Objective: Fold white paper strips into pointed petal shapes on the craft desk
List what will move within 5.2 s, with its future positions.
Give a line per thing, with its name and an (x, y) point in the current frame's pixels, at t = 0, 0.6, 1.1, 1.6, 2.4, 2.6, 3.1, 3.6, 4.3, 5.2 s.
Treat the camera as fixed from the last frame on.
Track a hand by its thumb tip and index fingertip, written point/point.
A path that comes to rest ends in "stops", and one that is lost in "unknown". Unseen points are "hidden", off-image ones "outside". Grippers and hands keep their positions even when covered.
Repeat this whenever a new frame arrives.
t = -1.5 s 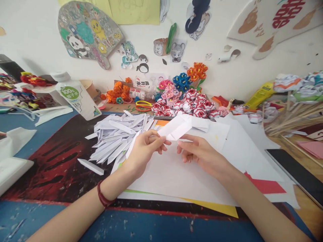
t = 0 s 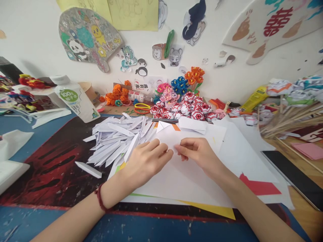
folded white paper piece: (169, 138) (167, 136) (171, 134) (171, 136) (175, 140) stops
left hand: (165, 153)/(170, 154) (168, 149)/(167, 152) (168, 147)/(168, 147) (166, 147)/(166, 150) (169, 149)/(167, 153) (169, 149)/(168, 153) (169, 150)/(167, 154) (169, 151)/(168, 155) (170, 145)/(165, 156) (170, 148)/(166, 157)
right hand: (175, 147)/(179, 154) (173, 150)/(174, 158) (173, 151)/(177, 156) (174, 150)/(175, 158) (173, 158)/(173, 163) (172, 158)/(173, 162) (171, 160)/(171, 160) (171, 157)/(171, 159) (173, 154)/(174, 156) (174, 151)/(172, 153)

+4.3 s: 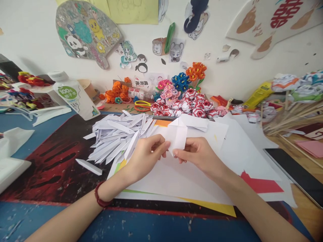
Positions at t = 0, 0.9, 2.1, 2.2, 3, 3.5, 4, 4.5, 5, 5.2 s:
folded white paper piece: (176, 136) (176, 136) (177, 134) (177, 135) (172, 144) (172, 142) (172, 142) (173, 145) (172, 149) (172, 150)
left hand: (170, 143)/(166, 154) (170, 145)/(166, 154) (166, 143)/(162, 151) (164, 143)/(160, 151) (163, 141)/(158, 150) (163, 146)/(162, 146) (163, 143)/(163, 145) (164, 143)/(167, 142) (162, 143)/(169, 145) (163, 144)/(169, 146)
right hand: (173, 152)/(174, 154) (174, 149)/(173, 151) (180, 139)/(181, 145) (185, 134)/(183, 139) (181, 144)/(184, 149) (180, 145)/(183, 149) (180, 145)/(179, 142) (180, 145)/(178, 143) (181, 146)/(178, 145) (181, 144)/(175, 144)

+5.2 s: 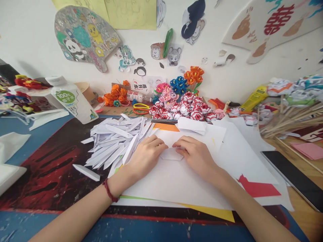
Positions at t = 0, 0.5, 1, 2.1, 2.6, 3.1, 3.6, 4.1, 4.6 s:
left hand: (162, 148)/(168, 150) (166, 153)/(168, 151) (167, 155)/(165, 155) (165, 156)/(163, 158) (162, 155)/(160, 157) (160, 154)/(158, 158) (160, 150)/(160, 152) (164, 149)/(163, 150) (163, 149)/(161, 151)
right hand: (180, 148)/(173, 148) (179, 149)/(180, 155) (178, 151)/(180, 157) (179, 153)/(179, 157) (186, 155)/(180, 157) (186, 156)/(180, 156) (178, 151)/(179, 155) (176, 153)/(177, 152) (177, 152)/(176, 154)

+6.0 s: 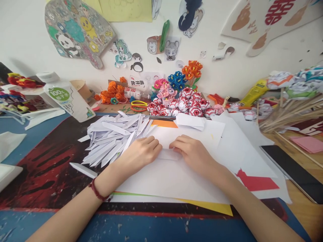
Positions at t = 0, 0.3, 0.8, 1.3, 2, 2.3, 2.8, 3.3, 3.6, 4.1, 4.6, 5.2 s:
folded white paper piece: (168, 154) (169, 156) (168, 155) (168, 156) (168, 158) (169, 159) (169, 160) (168, 159) (167, 159) (168, 160) (168, 155) (172, 161)
left hand: (158, 149)/(156, 152) (159, 151)/(156, 154) (159, 147)/(161, 150) (161, 150)/(161, 152) (161, 156)/(159, 158) (161, 158)/(159, 161) (159, 159)/(158, 162) (158, 158)/(156, 163) (156, 157)/(152, 162) (155, 158)/(152, 163) (165, 155)/(161, 152) (164, 154)/(164, 158)
right hand: (179, 147)/(172, 152) (183, 148)/(172, 153) (179, 148)/(171, 153) (180, 148)/(171, 152) (177, 152)/(178, 160) (177, 153)/(180, 161) (178, 155)/(180, 163) (187, 157)/(181, 164) (189, 159)/(180, 162) (190, 157)/(179, 158) (179, 152)/(176, 155) (170, 154)/(172, 161)

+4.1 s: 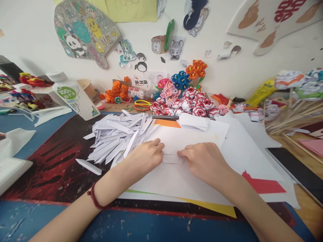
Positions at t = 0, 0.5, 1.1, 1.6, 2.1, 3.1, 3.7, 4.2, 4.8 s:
folded white paper piece: (171, 159) (171, 154) (175, 160) (180, 164) (180, 167) (183, 167) (183, 163) stops
left hand: (158, 157)/(155, 162) (168, 154)/(164, 151) (168, 152)/(167, 157) (168, 158)/(167, 163) (168, 161)/(169, 166) (167, 161)/(167, 166) (170, 156)/(169, 159) (171, 150)/(170, 153) (170, 145)/(169, 153)
right hand: (193, 157)/(182, 158) (182, 151)/(179, 154) (173, 153)/(175, 160) (179, 157)/(183, 164) (179, 163)/(182, 166) (180, 161)/(184, 166) (182, 156)/(185, 162) (181, 160)/(186, 165) (180, 159)/(186, 164)

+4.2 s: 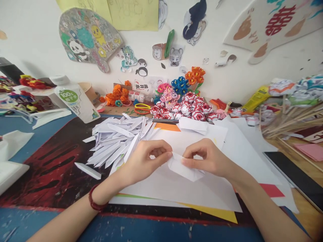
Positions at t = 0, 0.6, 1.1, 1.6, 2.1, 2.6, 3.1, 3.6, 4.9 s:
folded white paper piece: (186, 168) (185, 166) (184, 165) (184, 165) (181, 164) (180, 141) (172, 153) (171, 154) (172, 158)
left hand: (172, 154)/(171, 157) (172, 149)/(170, 157) (170, 152)/(170, 156) (169, 152)/(169, 157) (166, 149)/(169, 157) (175, 153)/(170, 155) (166, 156)/(159, 160) (163, 154)/(166, 151) (163, 157)/(164, 159)
right hand: (182, 164)/(187, 169) (182, 163)/(187, 168) (181, 160)/(185, 167) (182, 160)/(185, 166) (180, 158)/(184, 165) (181, 144)/(181, 148) (178, 154)/(183, 156) (177, 154)/(178, 153) (181, 152)/(183, 158)

